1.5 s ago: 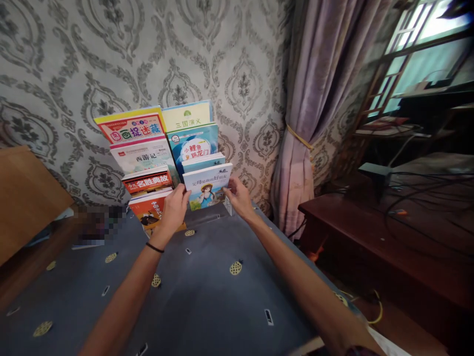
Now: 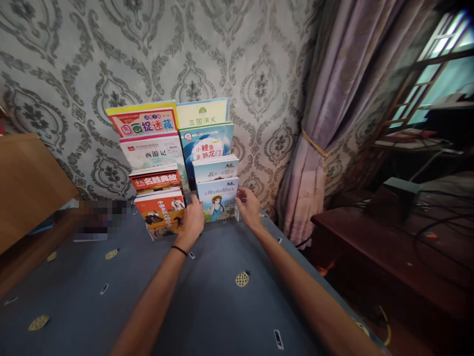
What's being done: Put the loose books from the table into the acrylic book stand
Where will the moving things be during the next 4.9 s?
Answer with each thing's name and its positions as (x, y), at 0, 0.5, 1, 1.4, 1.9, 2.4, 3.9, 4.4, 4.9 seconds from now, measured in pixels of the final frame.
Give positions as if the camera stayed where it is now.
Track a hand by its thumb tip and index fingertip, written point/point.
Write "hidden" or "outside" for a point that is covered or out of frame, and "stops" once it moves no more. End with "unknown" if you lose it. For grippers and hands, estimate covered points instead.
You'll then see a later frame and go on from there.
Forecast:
dark navy military sports book: (100, 218) (100, 218) (100, 218) (100, 218) (100, 218) (100, 218) (132, 298) (131, 305) (137, 304)
left hand: (200, 204)/(199, 202) (199, 204)/(198, 201) (200, 207)/(198, 204) (201, 212)/(198, 204) (203, 222)/(200, 207) (130, 246)/(134, 241) (106, 284)/(111, 273) (100, 304)/(112, 284) (105, 304)/(115, 280)
right hand: (235, 197)/(235, 191) (236, 198)/(234, 194) (236, 199)/(234, 194) (237, 199)/(237, 193) (238, 203)/(238, 200) (235, 230)/(236, 222) (200, 283)/(197, 281) (102, 327)/(100, 300) (102, 321)/(115, 283)

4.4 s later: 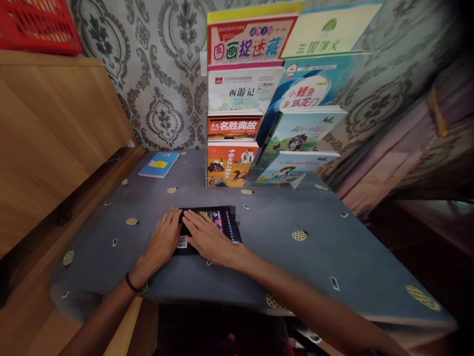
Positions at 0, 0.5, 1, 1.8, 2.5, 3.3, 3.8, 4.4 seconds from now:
dark navy military sports book: (206, 229) (207, 230) (205, 229) (200, 228) (204, 227) (210, 228) (210, 228) (202, 198)
left hand: (177, 223)/(183, 212) (179, 224)/(183, 210) (178, 225)/(181, 213) (173, 267)/(182, 258) (179, 242)/(183, 234) (183, 241)/(183, 229) (192, 254)/(189, 231) (170, 210)/(170, 222)
right hand: (186, 238)/(180, 221) (180, 234)/(184, 212) (186, 231)/(188, 213) (175, 256)/(164, 248) (180, 227)/(173, 217) (230, 243)/(226, 210) (226, 223)/(220, 213) (238, 198)/(226, 189)

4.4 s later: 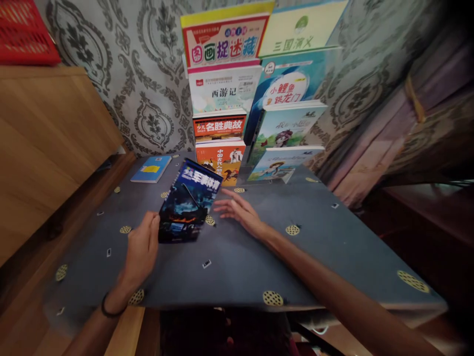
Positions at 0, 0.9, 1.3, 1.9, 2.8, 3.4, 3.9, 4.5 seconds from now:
dark navy military sports book: (190, 202) (205, 236) (206, 236) (205, 232) (202, 235) (212, 214) (214, 218) (262, 209)
left hand: (159, 217)/(161, 228) (184, 230)/(186, 215) (187, 228)/(187, 219) (239, 280)/(245, 255) (180, 225)/(174, 216) (194, 217)/(193, 202) (197, 229)/(194, 215) (239, 219)/(238, 220)
right hand: (228, 199)/(217, 190) (170, 228)/(169, 214) (208, 200)/(201, 199) (212, 197)/(203, 196) (208, 241)/(205, 220) (238, 213)/(236, 194) (247, 220)/(239, 217) (305, 220)/(295, 216)

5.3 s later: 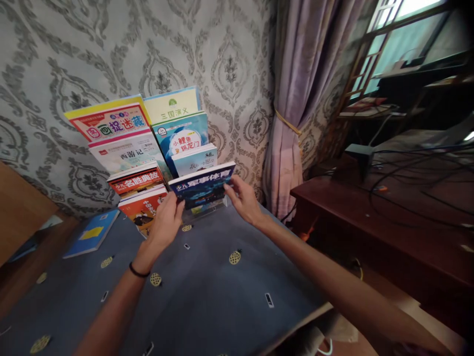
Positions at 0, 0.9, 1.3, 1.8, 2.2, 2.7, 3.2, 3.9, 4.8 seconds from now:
left hand: (182, 201)/(182, 205) (187, 203)/(184, 195) (187, 203)/(183, 196) (186, 207)/(183, 193) (186, 208)/(183, 192) (186, 206)/(184, 194) (186, 206)/(184, 194) (186, 207)/(183, 194) (189, 213)/(188, 203)
right hand: (224, 185)/(220, 183) (218, 188)/(216, 187) (220, 189)/(217, 183) (222, 189)/(216, 186) (222, 189)/(217, 188) (223, 191)/(218, 182) (224, 193)/(217, 182) (225, 193)/(219, 183) (224, 198)/(221, 189)

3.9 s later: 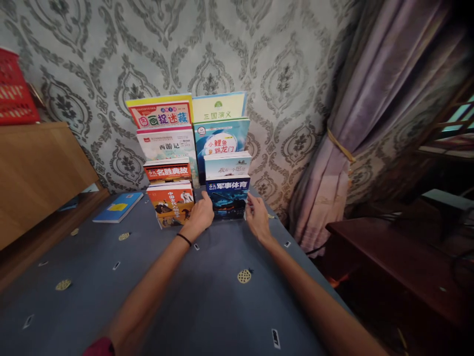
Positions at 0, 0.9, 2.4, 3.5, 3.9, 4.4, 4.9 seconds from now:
blue book with yellow heart: (118, 207) (118, 207) (111, 259) (131, 296) (135, 298) (133, 298) (131, 300)
left hand: (205, 208)/(205, 194) (207, 215)/(208, 204) (136, 267)/(143, 252) (114, 293)/(125, 275) (116, 295)/(125, 275) (121, 302)/(127, 279) (116, 322)/(120, 279)
right hand: (248, 204)/(244, 193) (247, 209)/(245, 199) (235, 247)/(233, 248) (120, 319)/(113, 296) (124, 303)/(137, 270) (135, 294)/(147, 265) (135, 298)/(148, 265)

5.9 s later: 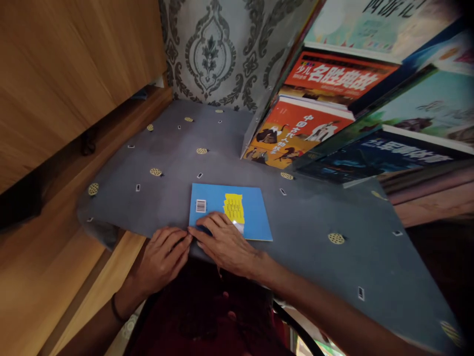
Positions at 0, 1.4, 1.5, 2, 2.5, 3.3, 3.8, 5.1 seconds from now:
blue book with yellow heart: (229, 212) (230, 211) (227, 211) (231, 212) (233, 213) (232, 211) (247, 182) (228, 205)
left hand: (183, 246)/(193, 239) (198, 210)/(203, 199) (203, 202)/(205, 188) (205, 203)/(205, 188) (255, 221)/(257, 206) (237, 233)/(247, 219) (243, 179)/(243, 176) (209, 194)/(212, 179)
right hand: (197, 241)/(186, 231) (203, 193)/(198, 180) (208, 196)/(201, 185) (248, 204)/(241, 191) (278, 195)/(256, 186) (263, 202)/(250, 194) (261, 196)/(273, 162) (237, 176)/(228, 166)

